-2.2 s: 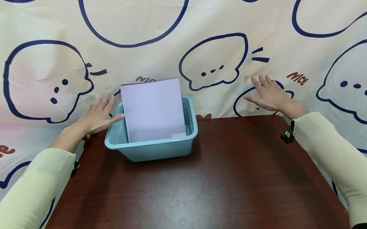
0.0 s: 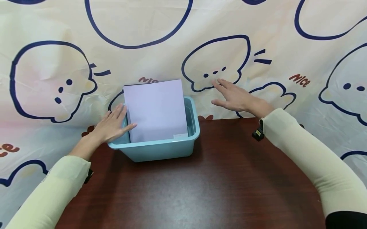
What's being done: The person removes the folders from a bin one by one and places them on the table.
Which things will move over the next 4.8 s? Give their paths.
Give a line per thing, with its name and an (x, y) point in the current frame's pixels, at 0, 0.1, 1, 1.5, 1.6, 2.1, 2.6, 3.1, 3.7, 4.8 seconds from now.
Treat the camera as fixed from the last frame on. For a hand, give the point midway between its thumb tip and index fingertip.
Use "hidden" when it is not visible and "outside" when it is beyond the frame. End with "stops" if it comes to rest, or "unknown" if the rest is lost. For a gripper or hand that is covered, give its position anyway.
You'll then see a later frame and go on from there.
lavender folder: (157, 113) (157, 113) (157, 113) (157, 113) (157, 113) (157, 113) (155, 114) (155, 115) (159, 113) (165, 97)
right hand: (209, 91) (206, 93) (186, 98) (179, 97) (178, 98) (174, 97) (169, 97) (165, 101) (169, 101) (181, 85)

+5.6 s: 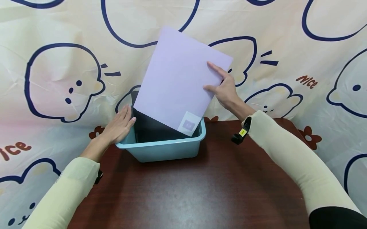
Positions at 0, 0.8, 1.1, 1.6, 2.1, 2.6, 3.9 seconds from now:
lavender folder: (182, 83) (193, 72) (200, 71) (212, 69) (228, 74) (241, 79) (270, 106)
right hand: (202, 75) (218, 67) (224, 66) (237, 63) (252, 66) (267, 68) (288, 86)

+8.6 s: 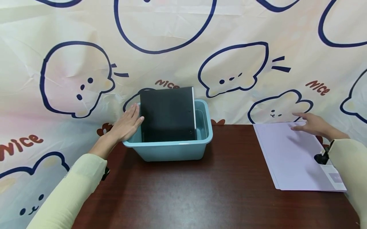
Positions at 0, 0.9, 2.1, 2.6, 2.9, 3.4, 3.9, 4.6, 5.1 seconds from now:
right hand: (288, 122) (273, 113) (253, 106) (243, 103) (237, 102) (228, 100) (216, 98) (204, 95) (197, 92)

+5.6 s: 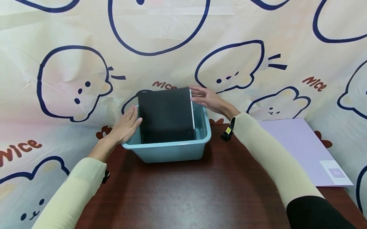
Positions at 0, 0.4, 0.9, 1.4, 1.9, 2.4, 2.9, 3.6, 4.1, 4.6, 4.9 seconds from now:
black folder: (167, 117) (167, 117) (167, 117) (168, 116) (172, 114) (174, 110) (178, 103) (189, 88) (203, 76) (216, 73) (227, 79)
right hand: (186, 93) (183, 94) (179, 99) (178, 103) (181, 102) (186, 96) (193, 89) (210, 74) (229, 64) (244, 60) (253, 64)

